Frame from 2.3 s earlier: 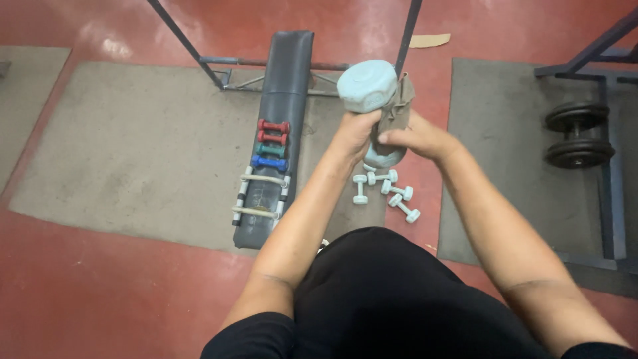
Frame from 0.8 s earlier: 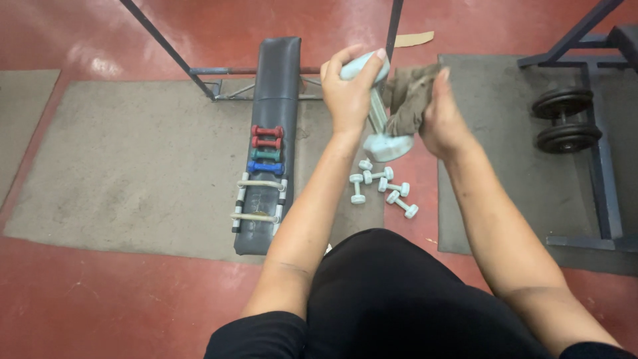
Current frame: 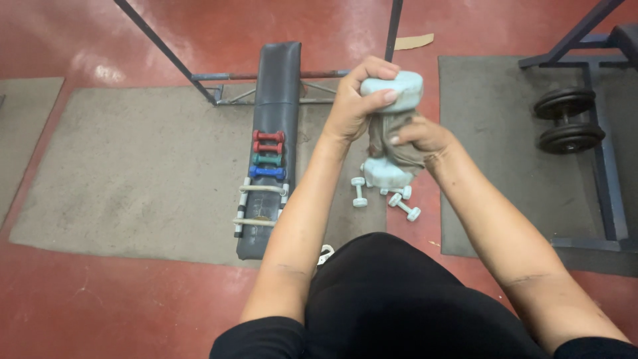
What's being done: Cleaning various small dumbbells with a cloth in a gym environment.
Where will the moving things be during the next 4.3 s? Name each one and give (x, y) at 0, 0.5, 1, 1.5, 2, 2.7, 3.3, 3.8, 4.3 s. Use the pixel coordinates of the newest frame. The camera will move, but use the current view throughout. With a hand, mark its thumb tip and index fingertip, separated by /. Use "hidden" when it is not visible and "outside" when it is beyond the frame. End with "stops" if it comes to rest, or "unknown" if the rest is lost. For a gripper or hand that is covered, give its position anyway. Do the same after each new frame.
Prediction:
brown-grey cleaning cloth: (394, 140) (396, 147) (384, 149) (401, 119) (391, 147) (412, 126) (386, 143) (380, 151) (374, 157)
pale blue dumbbell: (390, 130) (392, 115) (392, 106) (379, 82) (392, 104) (363, 126) (337, 127) (329, 145) (345, 132)
left hand: (396, 93)/(390, 75) (416, 81)/(397, 70) (374, 53)/(373, 62) (406, 77)/(396, 64) (420, 121)/(402, 95) (373, 98)/(372, 113) (354, 107)/(354, 119) (339, 125)/(340, 145) (353, 115)/(356, 130)
right hand: (395, 141)/(374, 127) (371, 118)/(375, 104) (376, 142)/(376, 107) (403, 111)/(400, 106) (405, 98)/(395, 93) (414, 108)/(397, 115) (376, 115)/(369, 123) (348, 145)/(334, 141) (382, 136)/(363, 136)

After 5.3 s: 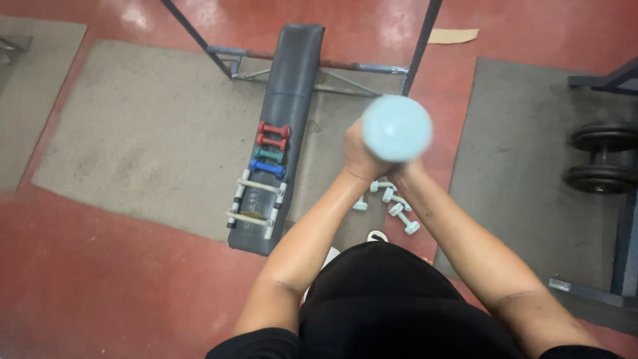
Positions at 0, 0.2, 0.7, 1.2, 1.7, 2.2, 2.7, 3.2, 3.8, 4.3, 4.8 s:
brown-grey cleaning cloth: (395, 166) (403, 162) (406, 130) (395, 135) (394, 130) (355, 116) (308, 107) (289, 117) (286, 122) stops
pale blue dumbbell: (395, 135) (388, 132) (370, 126) (356, 119) (371, 127) (334, 99) (277, 82) (265, 103) (269, 110) (265, 100) (263, 99)
left hand: (399, 136)/(395, 125) (401, 140)/(396, 128) (383, 104)/(379, 120) (367, 106)/(369, 100) (383, 146)/(359, 97) (346, 124)/(338, 110) (295, 99)/(293, 105) (276, 121)/(274, 122) (278, 134)/(274, 128) (276, 127)/(270, 117) (284, 129)/(278, 115)
right hand: (406, 122)/(387, 121) (402, 113)/(386, 119) (389, 111)/(388, 126) (403, 107)/(379, 107) (380, 107)/(377, 108) (353, 83)/(349, 93) (304, 88)/(307, 98) (282, 117)/(284, 116) (280, 122)/(284, 122) (285, 119)/(285, 119) (286, 118)/(284, 120)

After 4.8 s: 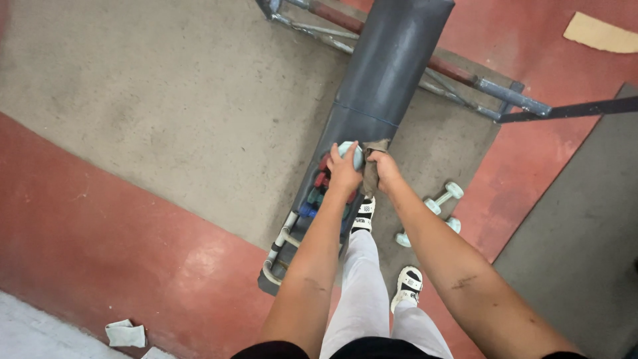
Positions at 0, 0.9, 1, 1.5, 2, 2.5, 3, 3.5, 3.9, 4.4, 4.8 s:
brown-grey cleaning cloth: (372, 165) (357, 174) (356, 173) (367, 161) (384, 178) (469, 264) (490, 311) (414, 253) (388, 247) (430, 286) outside
pale blue dumbbell: (350, 156) (351, 166) (351, 166) (357, 175) (375, 225) stops
pale blue dumbbell: (404, 237) (404, 237) (404, 237) (404, 237) (404, 237) (404, 237) (404, 237) (404, 237) (374, 243) (410, 277) outside
left hand: (362, 175)/(358, 143) (348, 155)/(336, 152) (348, 157)/(338, 153) (343, 159)/(334, 156) (374, 183)/(377, 159) (462, 268)/(465, 240) (472, 305)/(476, 281) (404, 260)/(406, 243) (378, 245)/(372, 238) (420, 270)/(424, 263) outside
right hand: (370, 156)/(364, 151) (360, 180)/(359, 169) (359, 181)/(358, 168) (369, 172)/(371, 161) (386, 189)/(386, 162) (465, 271)/(480, 246) (486, 310)/(513, 287) (412, 265)/(420, 243) (386, 255)/(393, 240) (426, 295)/(433, 287) outside

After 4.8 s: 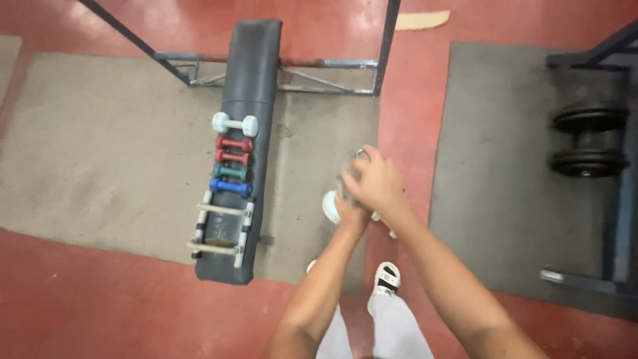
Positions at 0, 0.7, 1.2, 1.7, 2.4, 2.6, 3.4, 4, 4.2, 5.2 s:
brown-grey cleaning cloth: (350, 182) (397, 209) (377, 157) (373, 188) (424, 100) (417, 156) (386, 215) (411, 199) (413, 186) (400, 164)
pale blue dumbbell: (344, 197) (363, 238) (330, 220) (330, 208) (380, 205) (354, 192) (399, 247) (365, 210) (366, 202) (345, 170)
left hand: (370, 185)/(361, 170) (407, 214)/(393, 209) (365, 221)/(352, 197) (369, 189)/(370, 168) (408, 198)/(379, 153) (389, 184)/(374, 138) (427, 215)/(430, 143) (400, 158)/(359, 115) (412, 189)/(357, 107) (387, 163)/(369, 143)
right hand: (346, 176)/(356, 169) (391, 196)/(390, 172) (371, 134)/(350, 139) (338, 192)/(371, 160) (427, 70)/(414, 88) (435, 135)/(398, 123) (383, 220)/(373, 210) (369, 233)/(361, 177) (372, 197)/(380, 164) (396, 120)/(374, 118)

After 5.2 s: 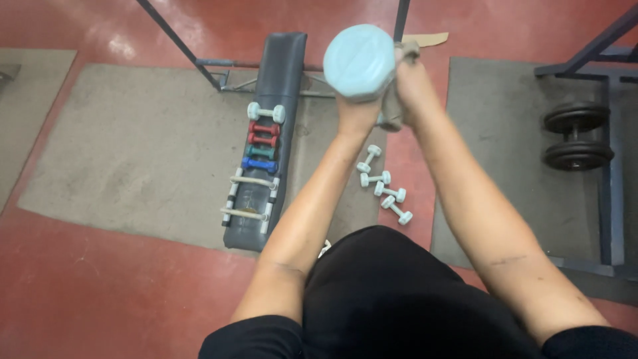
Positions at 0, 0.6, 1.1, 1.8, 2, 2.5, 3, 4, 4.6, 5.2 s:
brown-grey cleaning cloth: (397, 90) (398, 116) (380, 143) (307, 92) (297, 91) (299, 85) (286, 75) (281, 98) stops
pale blue dumbbell: (363, 72) (373, 76) (366, 84) (286, 62) (272, 63) (270, 62) (265, 67) (266, 109) (271, 111) (271, 112)
left hand: (389, 73)/(378, 58) (392, 79)/(387, 70) (383, 65)/(382, 81) (298, 60)/(288, 49) (280, 45)/(282, 55) (274, 54)/(276, 60) (266, 61)/(266, 67) (267, 111)/(268, 115) (277, 117)/(278, 124) (279, 121)/(277, 128)
right hand: (395, 51)/(380, 59) (393, 84)/(374, 77) (350, 117)/(357, 94) (305, 57)/(288, 69) (296, 57)/(282, 68) (300, 64)/(291, 72) (281, 58)/(285, 67) (271, 98)/(281, 98) (276, 100)/(282, 94) (276, 103)/(282, 96)

